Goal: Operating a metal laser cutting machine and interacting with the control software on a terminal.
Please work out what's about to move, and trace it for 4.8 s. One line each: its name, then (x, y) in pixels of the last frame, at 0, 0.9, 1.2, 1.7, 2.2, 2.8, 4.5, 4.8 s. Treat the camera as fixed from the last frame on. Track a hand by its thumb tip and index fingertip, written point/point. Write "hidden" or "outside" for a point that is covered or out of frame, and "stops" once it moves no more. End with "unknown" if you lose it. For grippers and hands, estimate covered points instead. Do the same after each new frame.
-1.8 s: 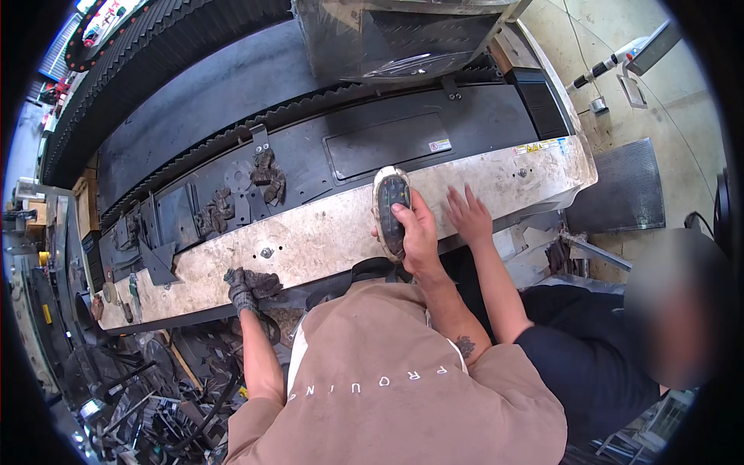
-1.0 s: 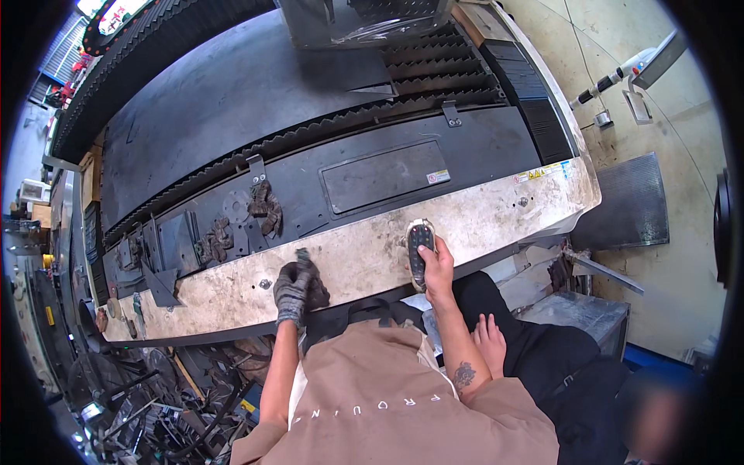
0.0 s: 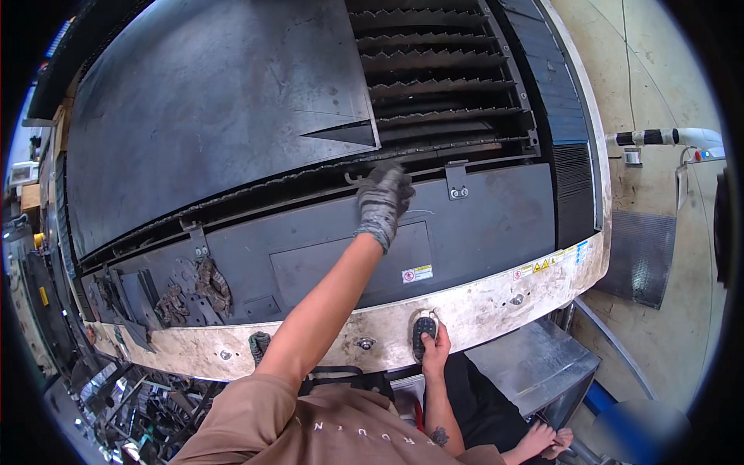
triangular cut metal piece: (346, 134) (346, 134) (346, 134) (346, 134) (343, 135) (345, 135) hidden (369, 134)
left hand: (399, 167)/(401, 166) (391, 141)/(385, 134) (380, 139)/(373, 136) (383, 140)/(378, 137) (384, 145)/(379, 145) (391, 144)/(387, 143) (375, 151)/(373, 147) (397, 142)/(393, 137)

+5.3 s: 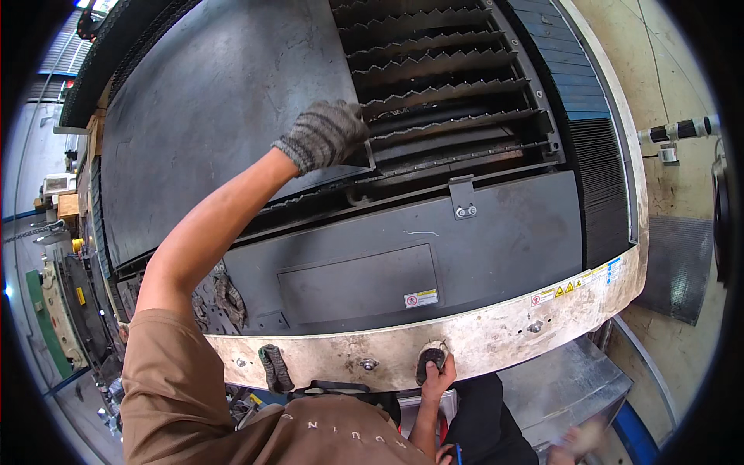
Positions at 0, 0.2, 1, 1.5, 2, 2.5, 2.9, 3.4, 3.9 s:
handheld remote control: (431, 363) (431, 363) (432, 364) (435, 358) (417, 373) (328, 400) (306, 408) (297, 380) (289, 386)
triangular cut metal piece: (353, 155) (353, 155) (350, 157) (235, 220) (200, 359) (191, 398) (171, 401) (193, 365) (219, 343)
left hand: (354, 142)/(360, 134) (354, 153)/(367, 144) (338, 151)/(345, 135) (172, 239)/(189, 230) (165, 370)/(172, 358) (181, 395)/(184, 383) (181, 413)/(178, 384) (184, 357)/(187, 347) (215, 350)/(220, 340)
right hand: (430, 360)/(435, 353) (430, 362)/(436, 351) (430, 363)/(435, 353) (441, 349)/(442, 343) (444, 339)/(443, 338) (350, 376)/(352, 372) (331, 388)/(334, 382) (322, 365)/(330, 353) (300, 322)/(295, 302)

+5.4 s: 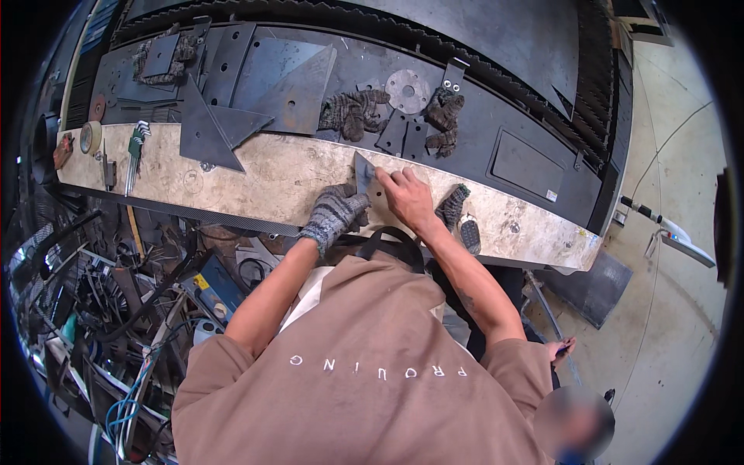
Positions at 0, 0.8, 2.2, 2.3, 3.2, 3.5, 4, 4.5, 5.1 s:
triangular cut metal piece: (363, 173) (360, 174) (358, 204) (357, 203) (409, 271) (431, 273) (432, 333) (383, 283) (383, 268)
small rectangular metal plate with holes: (381, 181) (377, 177) (413, 196) stops
left hand: (366, 198)/(364, 208) (360, 204)/(356, 212) (378, 273)/(380, 226) (364, 232)/(369, 204) (395, 253)/(435, 202) (435, 289)/(448, 215) (428, 395)/(459, 259) (317, 248)/(439, 217) (339, 219)/(383, 212)
right hand: (391, 190)/(379, 171) (390, 187)/(374, 166) (464, 218)/(472, 209) (472, 222)/(487, 211) (454, 226)/(472, 219) stops

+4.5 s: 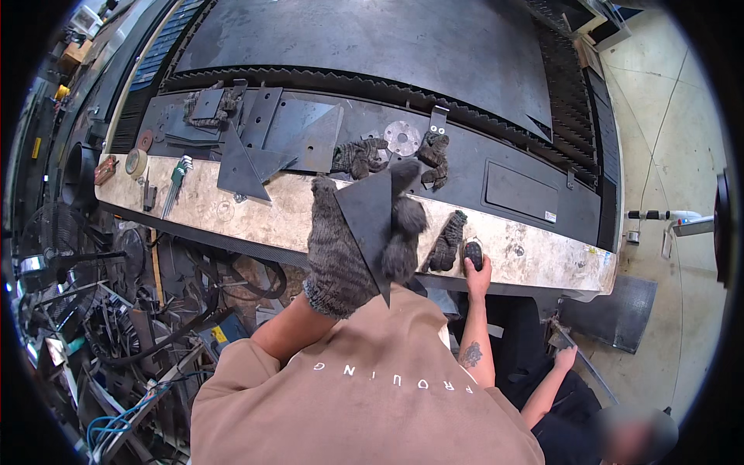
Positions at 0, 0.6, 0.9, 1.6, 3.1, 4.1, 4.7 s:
handheld remote control: (473, 255) (473, 255) (473, 255) (473, 255) (473, 254) (473, 255) (454, 299)
triangular cut metal piece: (371, 220) (372, 218) (376, 217) (381, 217) (392, 195) (382, 192) (365, 216)
left hand: (320, 175)/(408, 172) (338, 176)/(367, 170) (341, 175)/(373, 172) (346, 174)/(369, 179) (369, 201)/(382, 164) (370, 192)/(374, 187) (364, 222)/(362, 212)
right hand: (467, 260)/(483, 254) (466, 259)/(482, 255) (466, 259)/(482, 254) (466, 258)/(483, 254) (466, 258)/(483, 254) (466, 258)/(482, 254) (445, 297)/(452, 296)

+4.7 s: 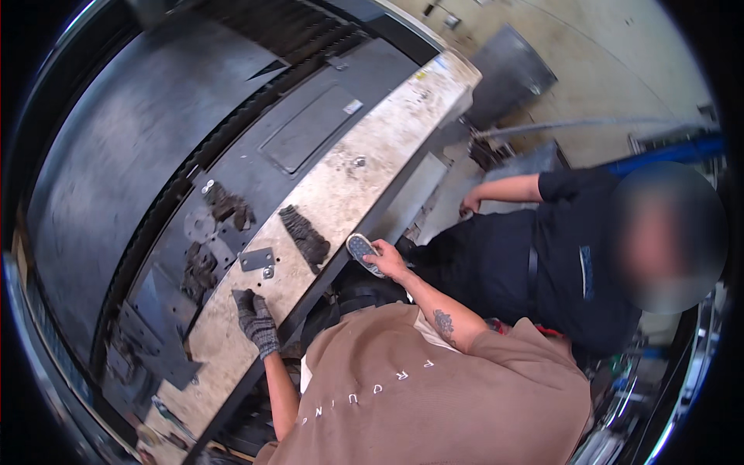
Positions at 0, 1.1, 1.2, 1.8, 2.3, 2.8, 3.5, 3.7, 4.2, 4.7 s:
handheld remote control: (365, 255) (332, 212) (335, 210) (313, 223) (407, 147) (458, 83) (436, 84) (439, 84) stops
left hand: (254, 296)/(246, 291) (322, 179)/(334, 197) (322, 181)/(337, 198) (305, 194)/(317, 202) (395, 128)/(405, 135) (459, 75)/(457, 80) (428, 74)/(428, 80) (431, 74)/(431, 81) (430, 77)/(429, 87) (427, 76)/(424, 85)
right hand: (363, 257)/(369, 246) (440, 245)/(438, 244) (435, 250)/(433, 249) (449, 243)/(449, 241) (472, 223)/(470, 221) (534, 184)/(533, 183) (509, 66)/(506, 65) (498, 13)/(497, 11) outside outside

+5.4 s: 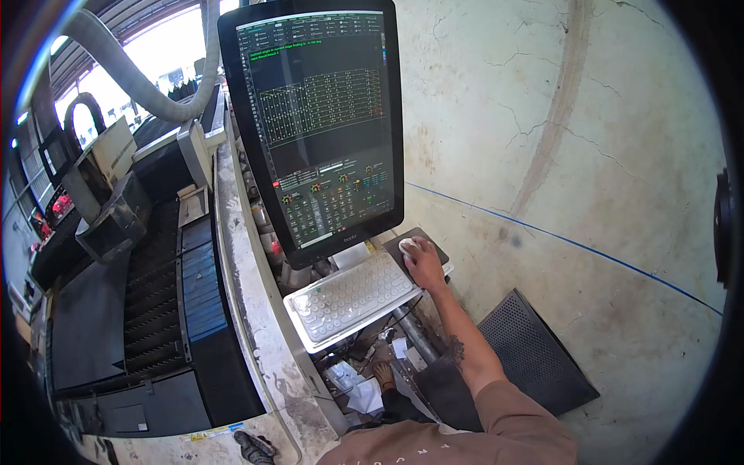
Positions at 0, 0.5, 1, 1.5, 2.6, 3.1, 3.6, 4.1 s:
left hand: (233, 416)/(243, 419) (236, 426)/(247, 429) (236, 432)/(248, 435) (236, 431)/(245, 433) (239, 432)/(249, 436) (240, 433)/(251, 438) (240, 433)/(249, 437) (234, 441)/(247, 439)
right hand: (407, 258)/(404, 245) (409, 261)/(407, 247) (409, 261)/(408, 246) (409, 259)/(407, 245) (338, 311)/(337, 294) (307, 331)/(313, 303) (356, 282)/(359, 264) (412, 263)/(408, 247)

